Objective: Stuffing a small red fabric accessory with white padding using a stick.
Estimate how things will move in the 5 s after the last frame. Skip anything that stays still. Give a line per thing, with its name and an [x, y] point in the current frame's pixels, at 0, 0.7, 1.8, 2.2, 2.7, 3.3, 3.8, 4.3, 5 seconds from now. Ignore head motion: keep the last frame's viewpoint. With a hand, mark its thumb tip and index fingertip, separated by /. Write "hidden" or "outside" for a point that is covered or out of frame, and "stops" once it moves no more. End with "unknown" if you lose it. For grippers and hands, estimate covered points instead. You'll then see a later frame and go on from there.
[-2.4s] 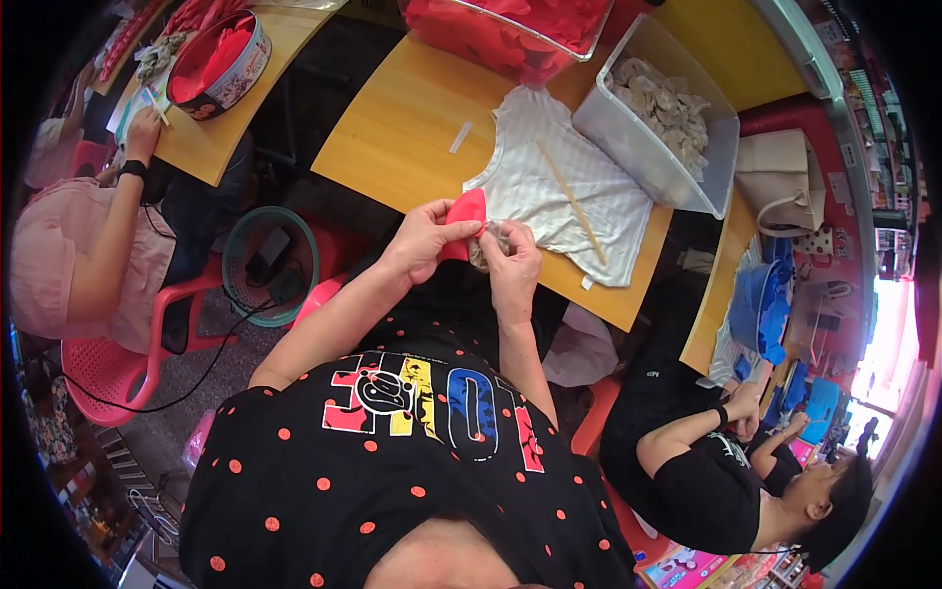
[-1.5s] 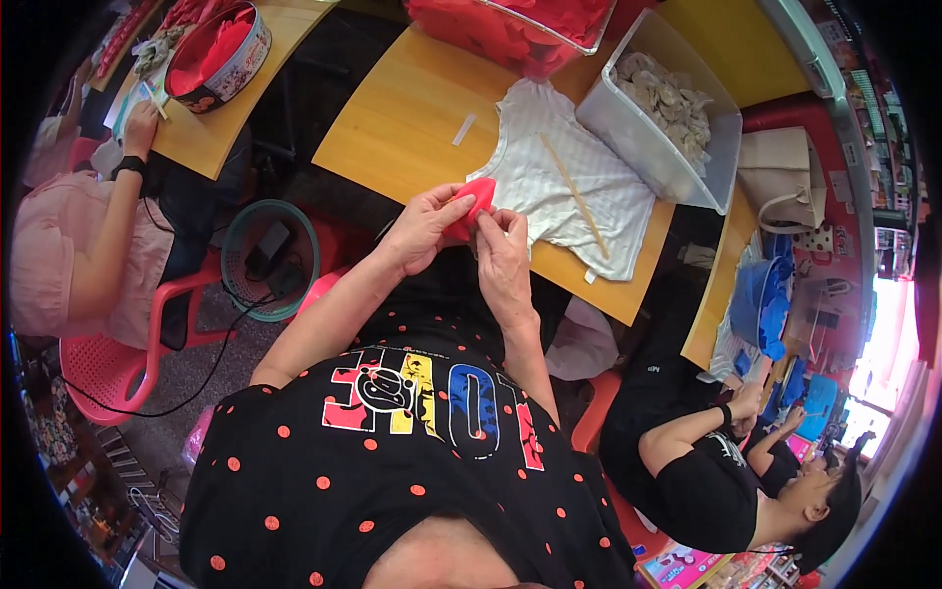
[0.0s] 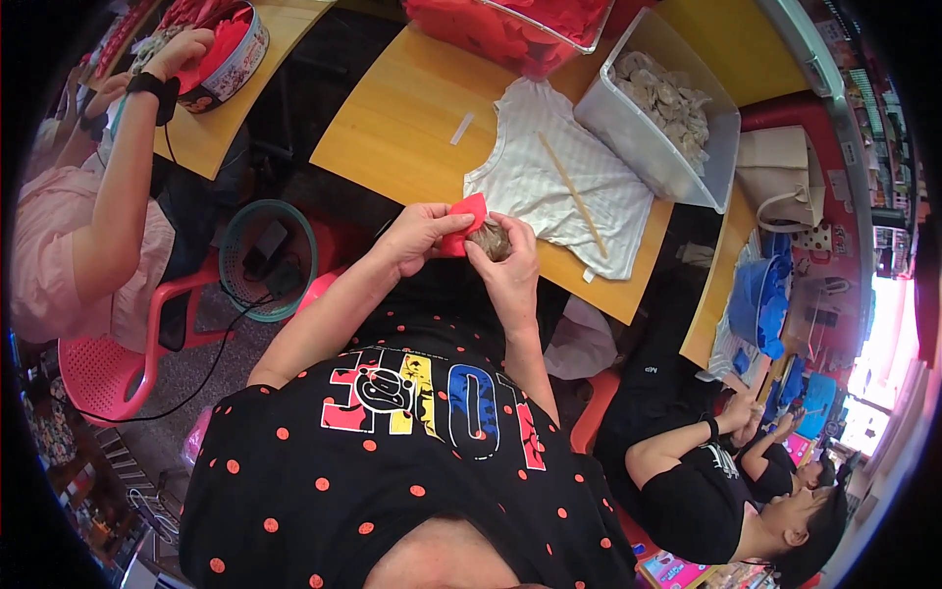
left hand: [468, 214]/[473, 217] [470, 209]/[481, 221] [464, 201]/[480, 201] [458, 197]/[484, 202] [469, 212]/[488, 213] [464, 206]/[485, 205] [465, 208]/[481, 199] [473, 227]/[485, 215] [473, 219]/[493, 224]
right hand: [475, 244]/[495, 220] [485, 241]/[493, 225] [491, 240]/[504, 225] [484, 242]/[487, 227] [487, 242]/[487, 229] [495, 234]/[499, 227] [481, 239]/[491, 216] [492, 236]/[493, 223] [484, 237]/[493, 228]

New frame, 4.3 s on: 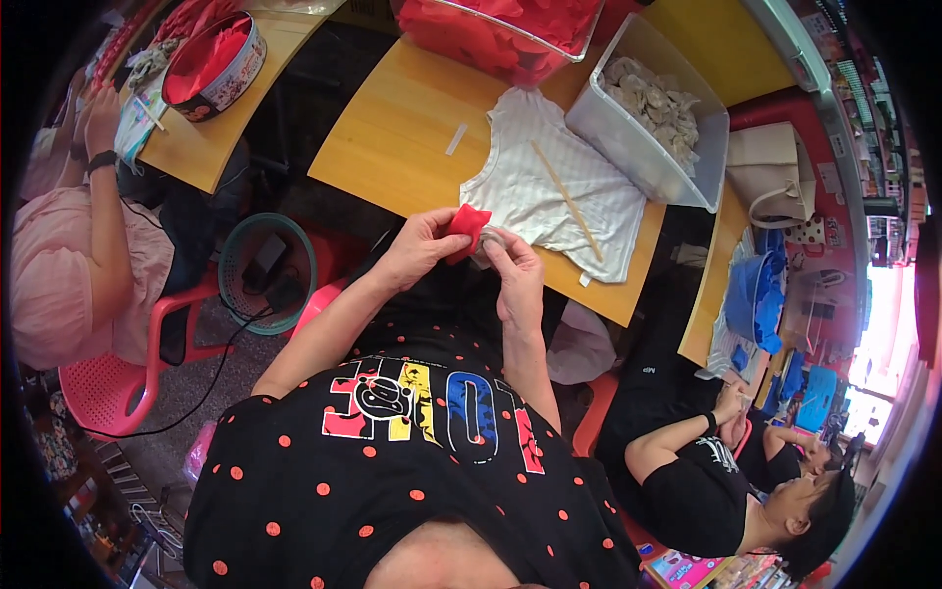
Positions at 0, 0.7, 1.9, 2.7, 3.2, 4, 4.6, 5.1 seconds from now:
red fabric pouch: [467, 231] [467, 234] [462, 233] [472, 246] [476, 234] [469, 247] [471, 195] [426, 156]
white padding wad: [490, 240] [486, 250] [474, 241] [493, 245] [493, 236] [481, 247] [475, 192] [432, 153]
left hand: [470, 234]/[481, 222] [470, 227]/[490, 231] [459, 227]/[469, 221] [477, 257]/[484, 236] [475, 242]/[482, 222] [477, 262]/[482, 241] [420, 204]/[440, 197] [362, 216]/[378, 211]
right hand: [489, 243]/[489, 230] [481, 244]/[489, 235] [473, 250]/[473, 242] [487, 244]/[492, 231] [497, 249]/[501, 233] [485, 250]/[485, 241] [479, 218]/[488, 194] [440, 174]/[442, 158]

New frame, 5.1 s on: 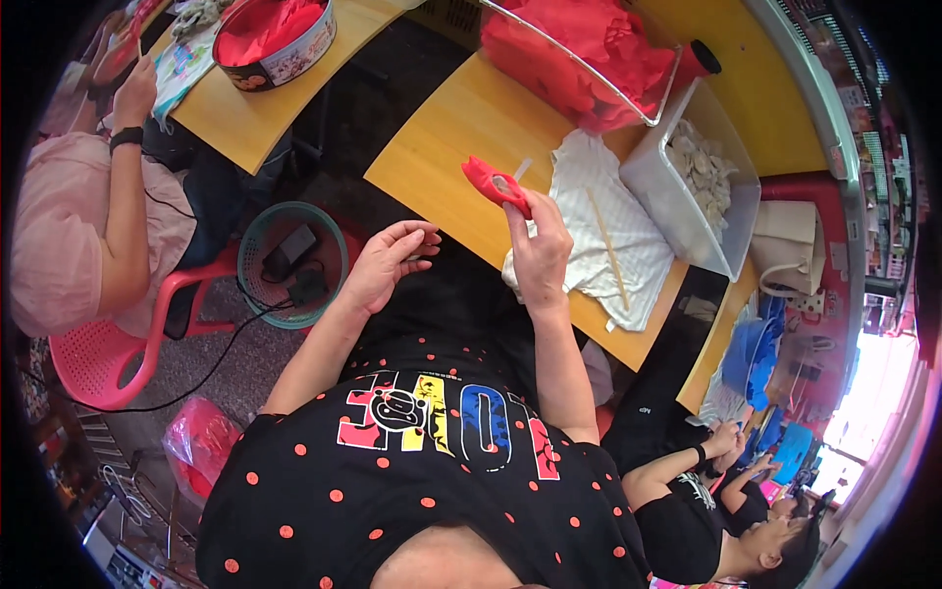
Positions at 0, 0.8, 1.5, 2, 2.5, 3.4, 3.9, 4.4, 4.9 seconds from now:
red fabric pouch: [496, 187] [488, 231] [514, 209] [493, 226] [484, 239] [476, 260] [486, 266] [489, 274] [482, 275]
white padding wad: [503, 186] [499, 221] [530, 193] [500, 209] [491, 227] [503, 269] [505, 269] hidden hidden
left hand: [419, 232]/[434, 229] [471, 222]/[471, 207] [426, 221]/[434, 211] [449, 223]/[456, 218] [463, 229]/[469, 220] [479, 235]/[482, 231] [488, 241]/[491, 236] [492, 257]/[493, 254] [488, 254]/[493, 249]
right hand: [507, 208]/[512, 192] [501, 239]/[500, 227] [519, 208]/[518, 209] [499, 224]/[503, 217] [493, 256]/[494, 242] [493, 278]/[503, 262] [496, 273]/[505, 271] [511, 255]/[506, 254] [498, 262]/[495, 259]

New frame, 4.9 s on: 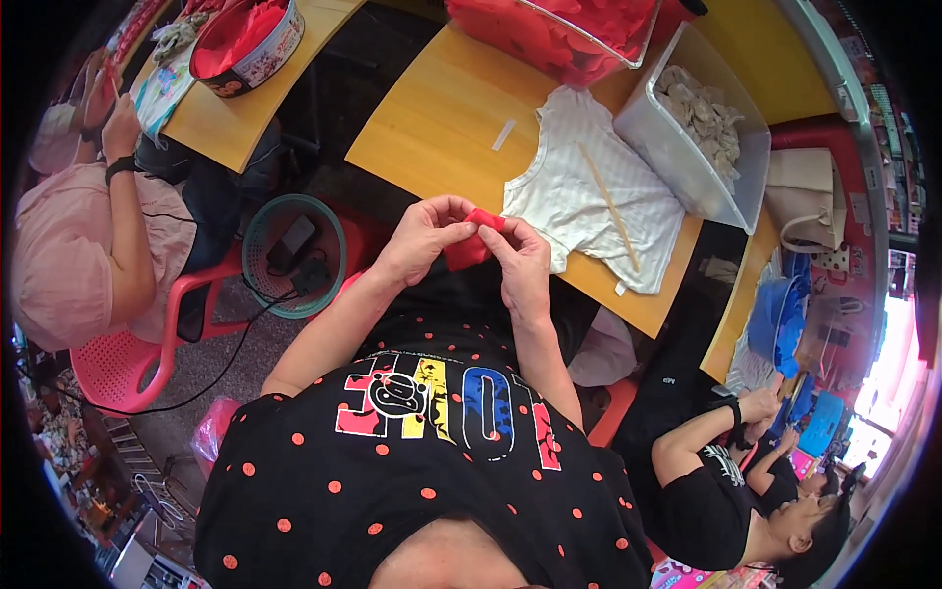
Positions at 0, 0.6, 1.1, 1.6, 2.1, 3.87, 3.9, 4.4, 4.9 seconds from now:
red fabric pouch: [471, 243] [492, 239] [480, 246] [479, 236] [508, 225] [504, 235] [504, 233] [495, 223] [484, 232]
white padding wad: hidden hidden [488, 261] [485, 248] hidden hidden hidden [509, 221] [505, 226]
left hand: [474, 220]/[480, 215] [490, 226]/[497, 229] [491, 231]/[493, 229] [482, 214]/[489, 215] [484, 204]/[497, 195] [494, 225]/[501, 220] [494, 224]/[501, 218] [480, 203]/[487, 197] [481, 204]/[483, 201]
right hand: [485, 228]/[483, 225] [513, 222]/[513, 233] [512, 217]/[503, 220] [505, 250]/[510, 218] [512, 237]/[528, 221] [497, 251]/[505, 246] [496, 253]/[506, 244] [493, 244]/[509, 228] [501, 242]/[509, 231]

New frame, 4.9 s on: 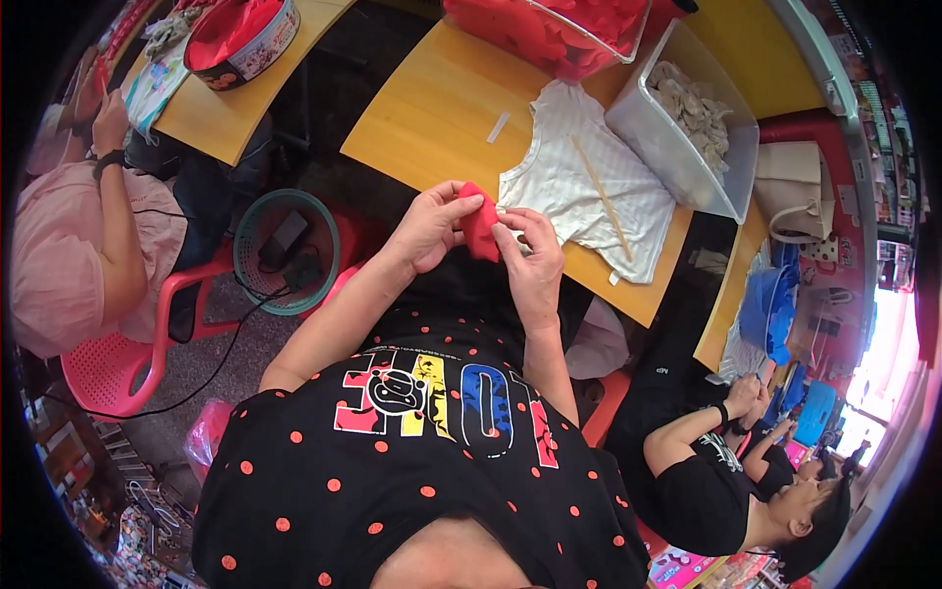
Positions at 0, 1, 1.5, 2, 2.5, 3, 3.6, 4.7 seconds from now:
red fabric pouch: [480, 222] [516, 215] [528, 243] [560, 299] [557, 315] [549, 335] hidden hidden
left hand: [476, 195]/[478, 193] [497, 214]/[495, 206] [516, 256]/[513, 258] [546, 316]/[541, 317] [546, 332]/[539, 331] [557, 314]/[554, 312] [478, 277]/[482, 274] [116, 545]/[181, 560]
right hand: [497, 232]/[504, 221] [512, 217]/[517, 215] [536, 236]/[532, 229] [567, 296]/[568, 288] [565, 314]/[565, 304] [556, 333]/[554, 323] [562, 322]/[565, 326] [661, 113]/[643, 98]

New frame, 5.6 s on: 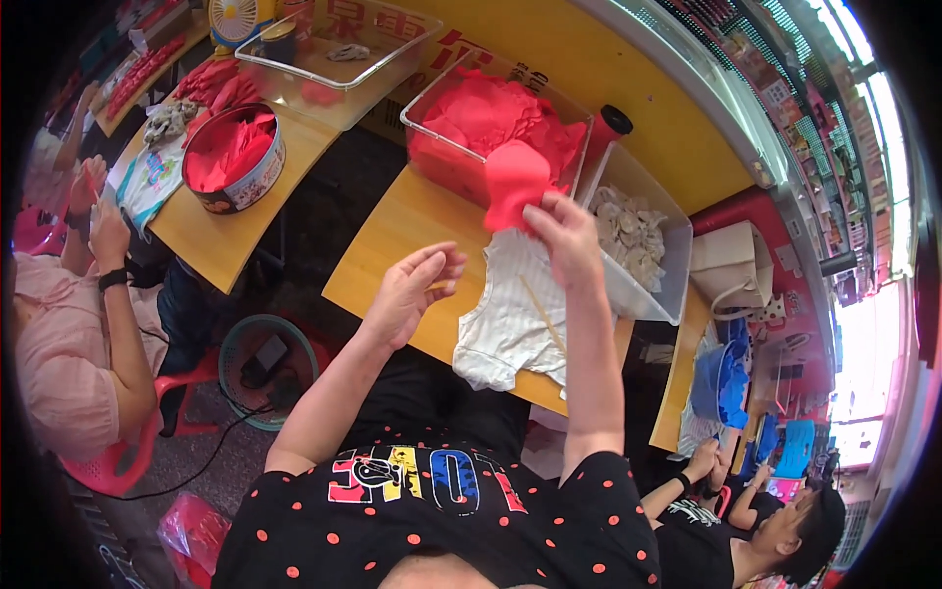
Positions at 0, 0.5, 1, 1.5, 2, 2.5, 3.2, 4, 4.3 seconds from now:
red fabric pouch: [515, 186] [503, 312] [505, 313] [496, 322] [504, 314] [496, 322] [489, 323] [475, 330] [479, 333]
left hand: [436, 256]/[453, 253] [499, 310]/[501, 303] [497, 326]/[494, 319] [478, 321]/[483, 311] [482, 317]/[487, 311] [483, 320]/[484, 309] [477, 329]/[480, 321] stops
right hand: [528, 209]/[522, 198] [522, 327]/[513, 320] [501, 336]/[502, 335] [489, 343]/[495, 345] [501, 336]/[507, 327] [491, 341]/[495, 335] [488, 339]/[494, 329] [476, 343]/[483, 339] [482, 342]/[489, 340]

